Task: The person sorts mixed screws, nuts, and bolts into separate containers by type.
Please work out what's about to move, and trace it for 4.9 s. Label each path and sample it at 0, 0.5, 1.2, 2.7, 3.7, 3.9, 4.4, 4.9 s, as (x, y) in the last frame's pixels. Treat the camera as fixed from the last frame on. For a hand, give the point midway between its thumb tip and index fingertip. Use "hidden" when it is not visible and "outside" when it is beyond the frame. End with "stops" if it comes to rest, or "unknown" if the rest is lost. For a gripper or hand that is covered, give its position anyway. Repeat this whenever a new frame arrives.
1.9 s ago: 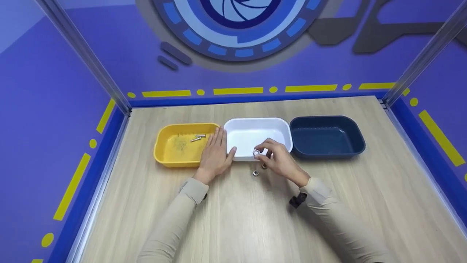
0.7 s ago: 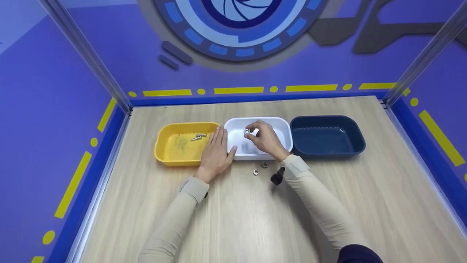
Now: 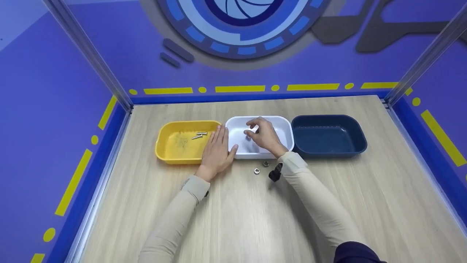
right hand: (248, 131) (252, 131) (257, 135) (274, 158) (272, 168) stops

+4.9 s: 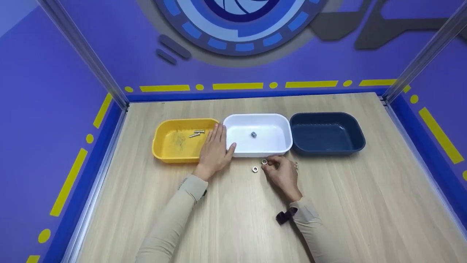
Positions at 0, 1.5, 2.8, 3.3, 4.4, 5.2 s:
silver hex nut: (264, 161) (266, 162) (268, 139) (266, 134) (266, 125) (257, 142)
right hand: (267, 165) (267, 166) (269, 144) (268, 137) (268, 126) (270, 130)

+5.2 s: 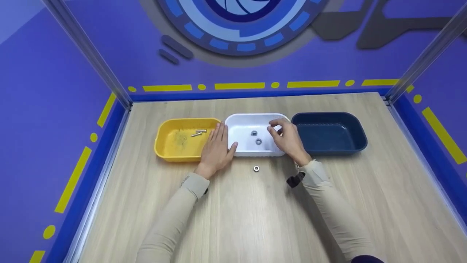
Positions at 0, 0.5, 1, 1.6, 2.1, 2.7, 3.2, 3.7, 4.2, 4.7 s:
right hand: (272, 129) (271, 133) (270, 142) (268, 151) (266, 158) (264, 164) (261, 168) (258, 172) stops

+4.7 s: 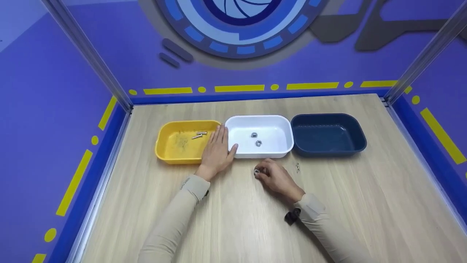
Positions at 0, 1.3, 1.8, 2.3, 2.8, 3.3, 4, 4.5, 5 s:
silver hex nut: (257, 172) (253, 162) (256, 148) (259, 138) (262, 132) (264, 127) (266, 125) (268, 129) (271, 133)
right hand: (258, 175) (254, 166) (257, 153) (259, 143) (263, 135) (265, 131) (267, 129) (267, 128) (274, 126)

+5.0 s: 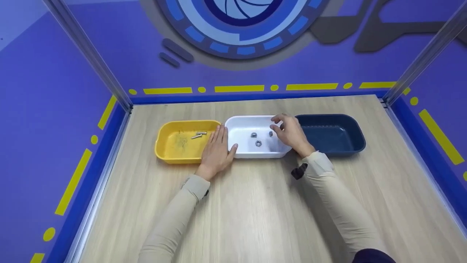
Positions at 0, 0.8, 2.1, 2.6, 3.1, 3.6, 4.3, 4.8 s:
right hand: (274, 127) (290, 125) (340, 136) (348, 140) (355, 141) (355, 141) unknown

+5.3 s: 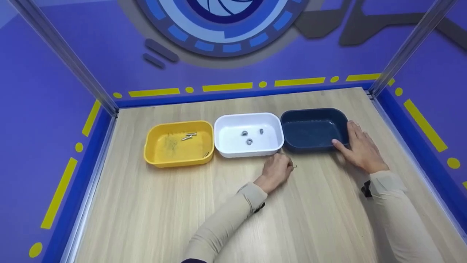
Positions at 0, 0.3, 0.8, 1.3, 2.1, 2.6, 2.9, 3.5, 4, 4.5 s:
left hand: (295, 169) (294, 171) (298, 168) (303, 159) (312, 134) (312, 122) (310, 123) (310, 120) (309, 119) (307, 124)

